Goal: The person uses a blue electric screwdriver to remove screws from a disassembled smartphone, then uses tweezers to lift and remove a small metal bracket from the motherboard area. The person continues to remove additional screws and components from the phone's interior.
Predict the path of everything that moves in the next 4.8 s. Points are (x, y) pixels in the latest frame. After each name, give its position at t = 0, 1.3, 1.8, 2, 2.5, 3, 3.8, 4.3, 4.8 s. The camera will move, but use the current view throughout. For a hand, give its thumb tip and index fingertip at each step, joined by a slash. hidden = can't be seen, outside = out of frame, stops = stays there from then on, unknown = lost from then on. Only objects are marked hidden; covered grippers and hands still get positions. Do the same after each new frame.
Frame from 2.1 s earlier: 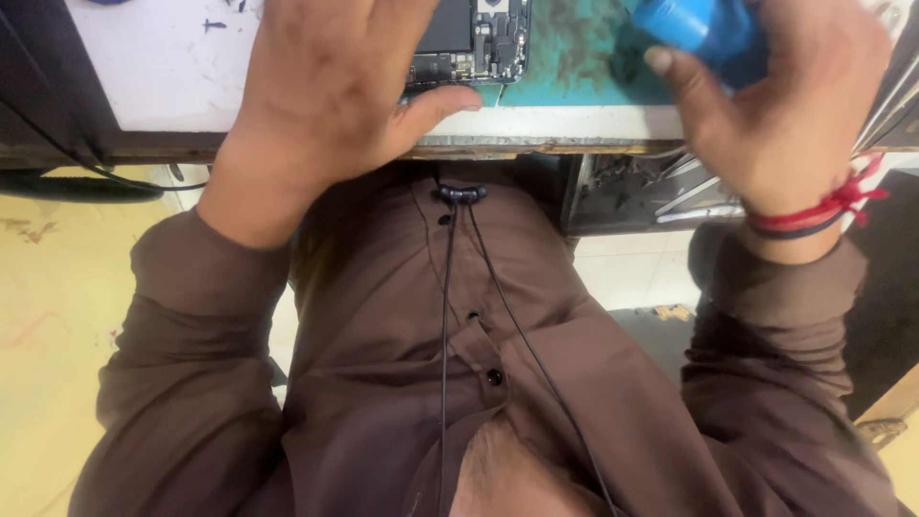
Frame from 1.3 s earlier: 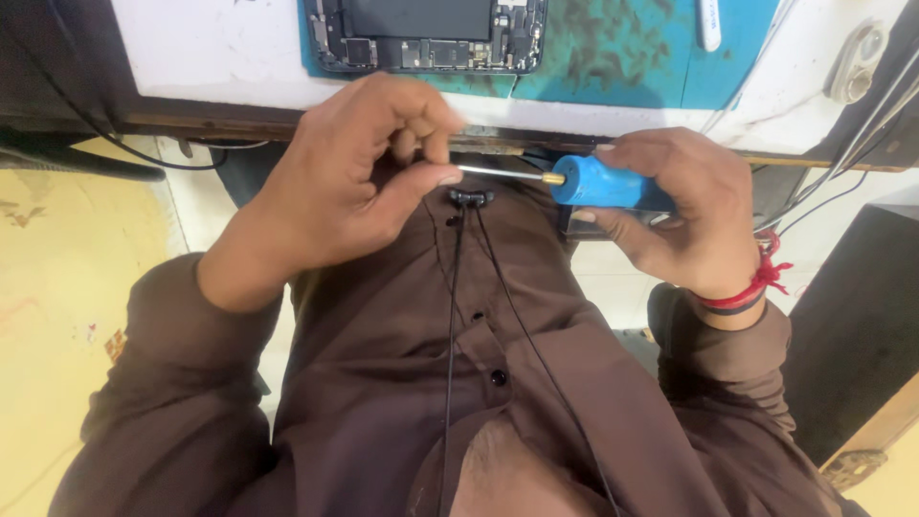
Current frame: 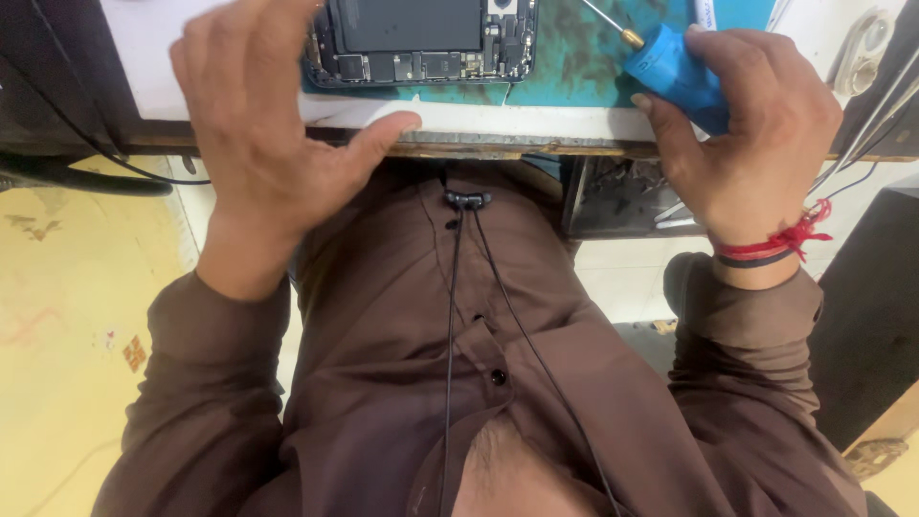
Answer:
blue electric screwdriver: (684, 80) (670, 22) (589, 27) (533, 29) (496, 27) (507, 26) (493, 31) (554, 38) (691, 33)
left hand: (386, 133)/(311, 12) (380, 109)/outside (374, 110)/(271, 7) (373, 106)/(270, 4) (370, 107)/(263, 7) (366, 104)/(260, 6) (368, 104)/(262, 3) (369, 104)/outside (369, 106)/outside
right hand: (673, 116)/(703, 69) (692, 75)/(698, 21) (637, 95)/(622, 36) (581, 93)/(563, 20) (531, 71)/(512, 6) (531, 60)/(520, 14) (516, 68)/(505, 16) (585, 90)/(576, 30) (691, 85)/(706, 32)

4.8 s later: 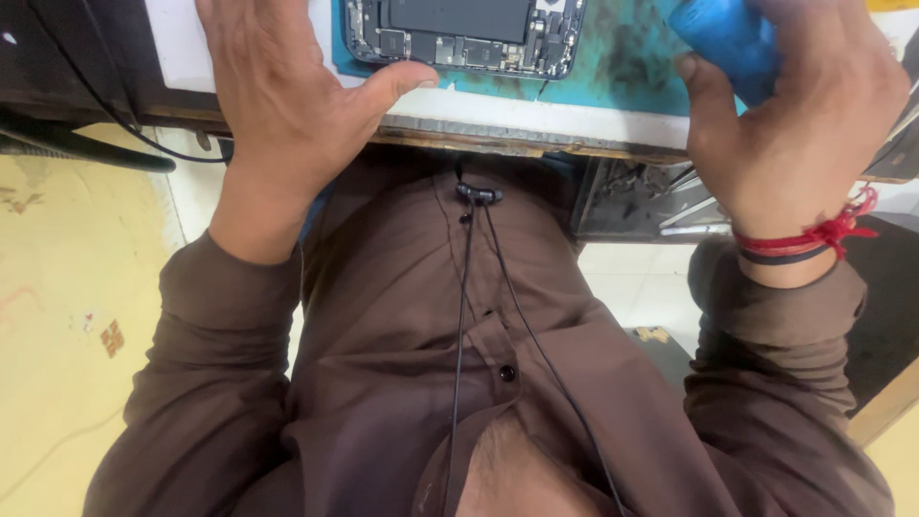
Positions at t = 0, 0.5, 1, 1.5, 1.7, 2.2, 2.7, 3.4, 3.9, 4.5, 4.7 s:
blue electric screwdriver: (729, 43) (642, 107) (616, 107) (611, 102) (606, 103) (599, 105) (584, 115) (563, 126) (550, 133) (538, 137) (529, 139)
left hand: (399, 92)/outside (394, 99)/outside (431, 115)/(355, 21) (442, 120)/(365, 27) (441, 119)/(365, 29) (444, 120)/(370, 32) (446, 121)/(371, 31) (447, 119)/(368, 27) (447, 121)/(368, 27) (456, 122)/(368, 28) (460, 127)/(365, 26)
right hand: (722, 94)/(747, 43) (616, 125)/(660, 80) (584, 119)/(635, 82) (586, 113)/(632, 80) (584, 114)/(625, 82) (582, 119)/(620, 79) (566, 129)/(605, 91) (542, 138)/(583, 95) (528, 147)/(570, 102) (519, 156)/(558, 105) (515, 161)/(549, 107)

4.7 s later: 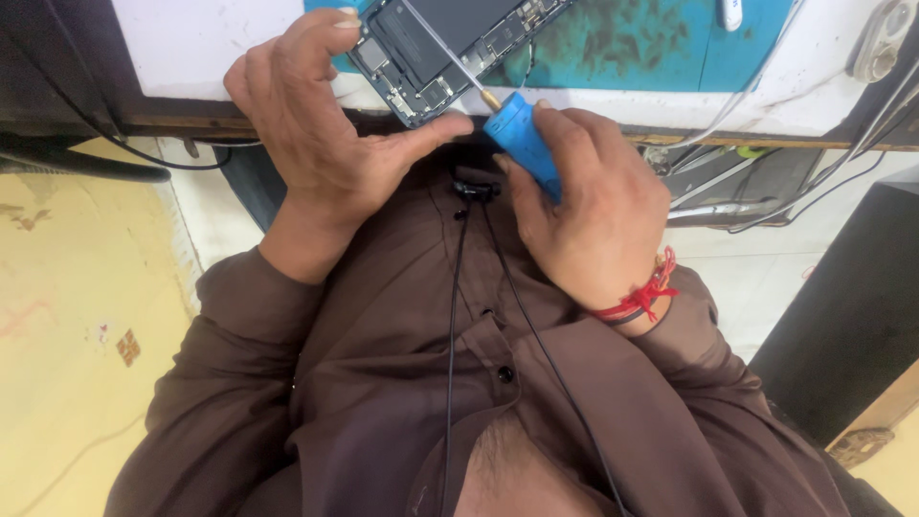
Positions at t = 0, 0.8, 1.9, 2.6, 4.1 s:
blue electric screwdriver: (524, 144) (497, 162) (519, 180) (533, 189) (706, 108)
left hand: (454, 131)/(347, 36) (436, 126)/(345, 27) (450, 130)/(349, 11) (448, 134)/(349, 8) unknown
right hand: (511, 166)/(544, 110) (489, 184)/(508, 128) (514, 210)/(525, 147) (534, 219)/(537, 155) (680, 115)/(752, 89)

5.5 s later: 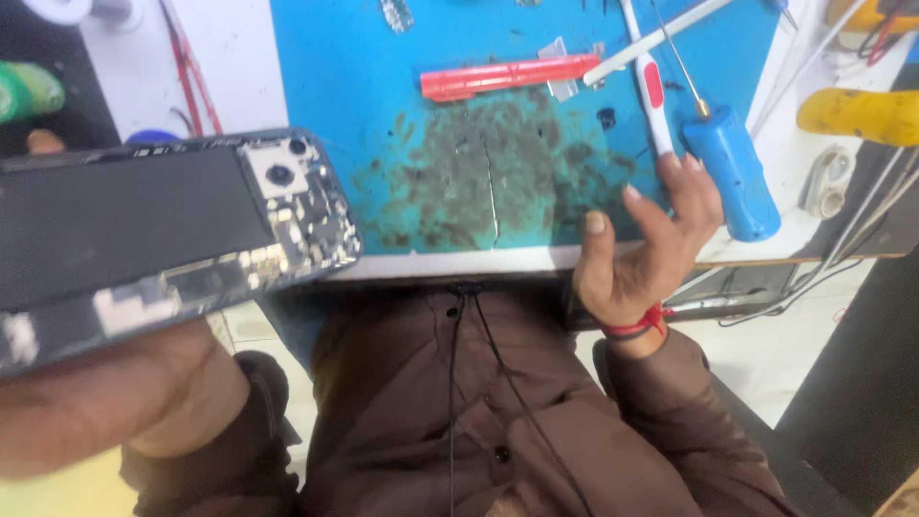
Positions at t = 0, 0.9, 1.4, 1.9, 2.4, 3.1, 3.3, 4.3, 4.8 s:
opened smartphone: (151, 241) (434, 229) (458, 223) (458, 223) (458, 223) (458, 223) (458, 223) (421, 207) (410, 212)
red utility knife: (510, 78) hidden hidden hidden hidden (489, 336) (526, 270) hidden (565, 206)
left hand: outside (419, 303)/(319, 183) (390, 257)/(287, 186) (260, 239)/(217, 222) (277, 242)/(237, 227) (445, 299)/(450, 283) (404, 273)/(365, 230) (404, 258)/(349, 196) (403, 259)/(351, 198)
right hand: (600, 210)/(630, 189) (604, 226)/(644, 207) (616, 217)/(658, 198) unknown

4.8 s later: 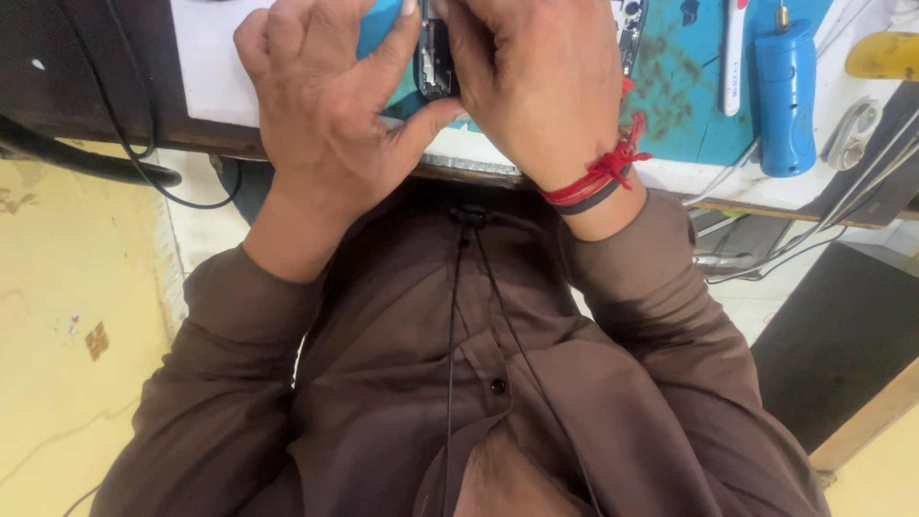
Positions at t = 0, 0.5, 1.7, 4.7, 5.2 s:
opened smartphone: (474, 43) (468, 41) (447, 42) (500, 72) (500, 70)
red utility knife: (626, 86) (629, 65) (629, 67) hidden hidden
left hand: (444, 117)/(405, 21) (442, 116)/(408, 25) (431, 108)/(410, 20) (483, 160)/(449, 9) (488, 160)/(453, 4)
right hand: (458, 17)/(448, 0) (482, 15)/outside (482, 0)/outside unknown

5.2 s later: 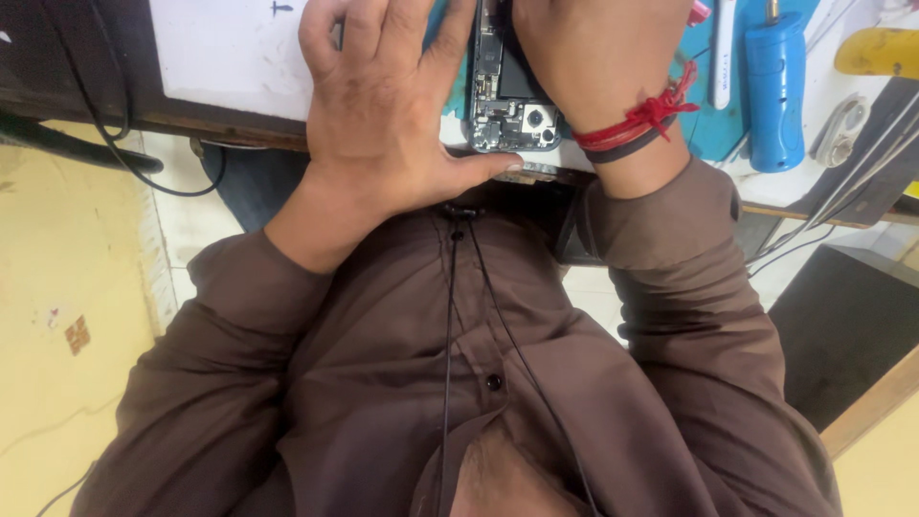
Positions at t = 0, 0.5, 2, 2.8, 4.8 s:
opened smartphone: (508, 65) (510, 63) (508, 51) (490, 48) (485, 51)
red utility knife: hidden hidden (668, 120) (659, 75) (653, 62)
left hand: (493, 156)/outside (496, 150)/outside (463, 127)/(462, 16) (464, 120)/(462, 19) (466, 119)/(468, 19)

